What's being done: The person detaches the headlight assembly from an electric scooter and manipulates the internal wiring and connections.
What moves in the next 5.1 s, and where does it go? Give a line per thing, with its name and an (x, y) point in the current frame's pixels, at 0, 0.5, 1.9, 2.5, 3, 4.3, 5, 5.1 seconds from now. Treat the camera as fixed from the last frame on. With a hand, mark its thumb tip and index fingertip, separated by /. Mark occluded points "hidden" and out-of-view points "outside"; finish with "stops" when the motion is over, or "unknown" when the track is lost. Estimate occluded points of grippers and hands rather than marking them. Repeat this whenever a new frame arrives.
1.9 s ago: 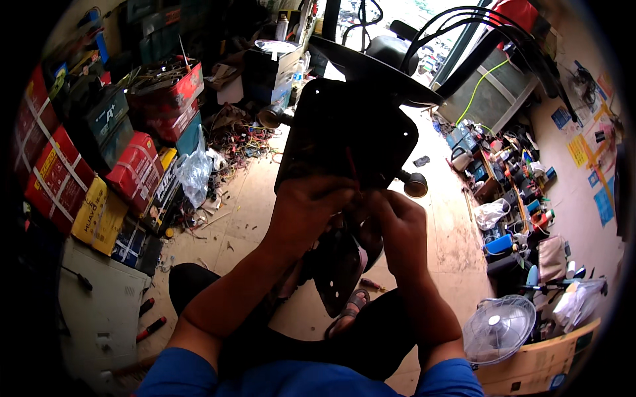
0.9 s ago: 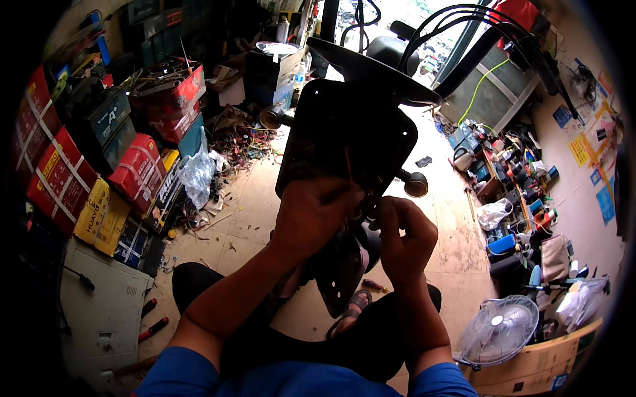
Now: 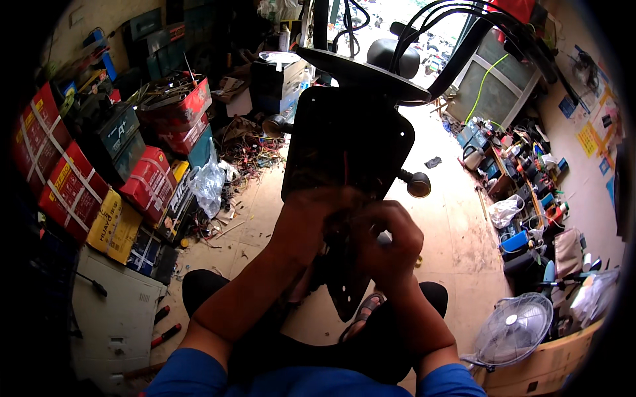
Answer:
bundle of red, white and black wires: (348, 187) (361, 189) (360, 199) (358, 195) (363, 194) (359, 190) stops
left hand: (346, 188)/(357, 195) (322, 173)/(322, 170) (286, 97)/(287, 105) (289, 97)/(290, 105) (297, 86)/(293, 91) (325, 208)/(317, 183) (343, 213)/(343, 197) (353, 213)/(355, 194)
right hand: (360, 221)/(365, 212) (384, 206)/(381, 203) (381, 221)/(380, 215) (380, 217)/(379, 212) (385, 211)/(383, 208) (377, 201)/(369, 199) stops

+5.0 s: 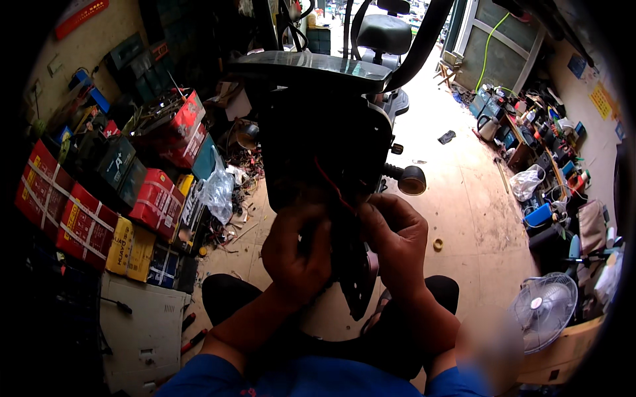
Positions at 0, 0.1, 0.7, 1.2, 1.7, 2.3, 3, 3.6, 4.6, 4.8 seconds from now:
bundle of red, white and black wires: (340, 197) (339, 197) (333, 193) (334, 193) (336, 195) (333, 189) (329, 189) (330, 190) (342, 186) (341, 185)
left hand: (324, 223)/(319, 207) (334, 222)/(333, 202) (336, 212)/(332, 192) (335, 214)/(330, 194) (340, 211)/(338, 197) (350, 206)/(348, 191) (343, 199)/(343, 195) (345, 201)/(342, 198) (290, 97)/(294, 105) (283, 112)/(288, 108)
right hand: (364, 205)/(360, 201) (360, 204)/(357, 200) (357, 198)/(347, 204) (354, 198)/(345, 201) (357, 199)/(349, 203) (361, 205)/(362, 192) (361, 200)/(357, 193) (353, 195)/(355, 188) (369, 191)/(369, 192) (366, 196)/(368, 195)

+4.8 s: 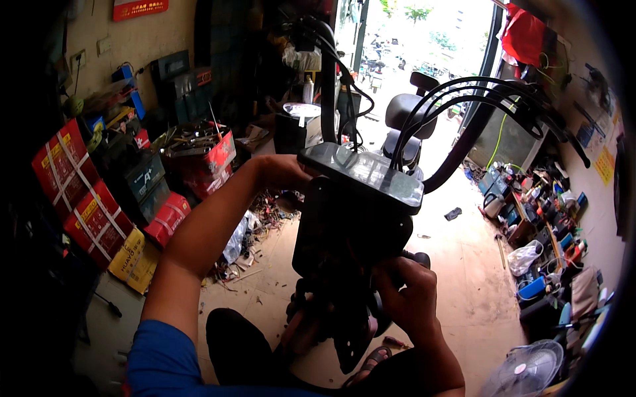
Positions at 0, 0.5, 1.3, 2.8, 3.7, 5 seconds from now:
bundle of red, white and black wires: (362, 260) (358, 261) (357, 267) (348, 264) stops
left hand: (320, 186)/(323, 182) (311, 186)/(321, 168) (357, 291)/(354, 275) (355, 274)/(358, 270) stops
right hand: (380, 272)/(382, 271) (377, 269)/(380, 266) (376, 270)/(379, 266) (373, 268)/(361, 280) (368, 276)/(366, 279) (378, 279)/(378, 271)

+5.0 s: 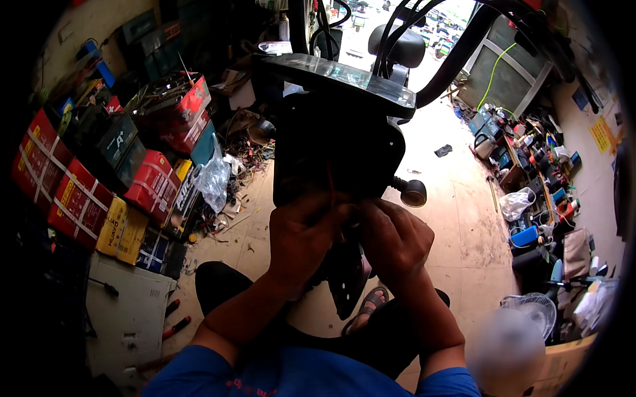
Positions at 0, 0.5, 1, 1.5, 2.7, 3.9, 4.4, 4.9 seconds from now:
left hand: (343, 207)/(347, 198) (343, 208)/(345, 201) (342, 206)/(344, 198) (340, 210)/(342, 201) (331, 218)/(328, 202) (283, 111)/(287, 110) (285, 126)/(294, 108) (295, 118)/(306, 96)
right hand: (370, 212)/(370, 202) (374, 211)/(372, 199) (367, 210)/(362, 207) (363, 208)/(362, 206) (357, 203)/(352, 201) (351, 226)/(349, 215) stops

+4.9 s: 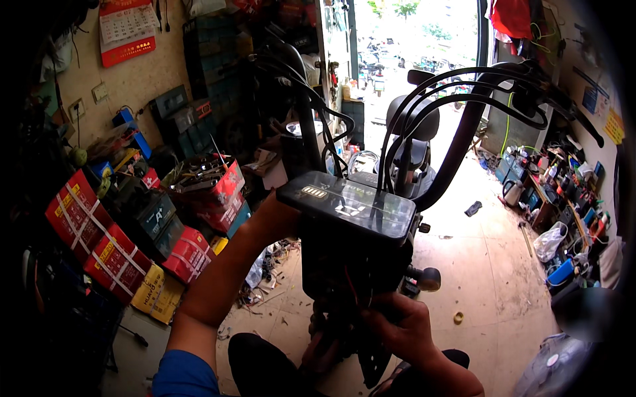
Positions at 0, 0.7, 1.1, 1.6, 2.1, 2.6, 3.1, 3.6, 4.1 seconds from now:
left hand: (319, 215)/(327, 194) (309, 220)/(323, 199) (307, 223)/(321, 204) (312, 221)/(322, 198) (308, 221)/(314, 205) (290, 247)/(292, 234) (353, 309)/(353, 296) stops
right hand: (366, 314)/(366, 305) (369, 313)/(368, 306) (369, 313)/(368, 305) (371, 314)/(370, 306) (369, 312)/(369, 303) (374, 314)/(372, 302) (379, 312)/(375, 297) (375, 309)/(378, 290) (372, 311)/(373, 294)

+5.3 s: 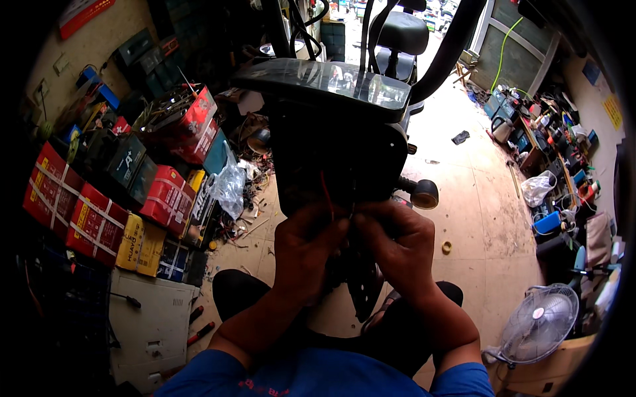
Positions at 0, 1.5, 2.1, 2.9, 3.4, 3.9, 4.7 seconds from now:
right hand: (362, 220)/(358, 212) (364, 223)/(368, 214) (359, 217)/(359, 216) (354, 225)/(359, 219) (356, 229)/(364, 224) (374, 231)/(377, 226) (384, 227)/(381, 224)

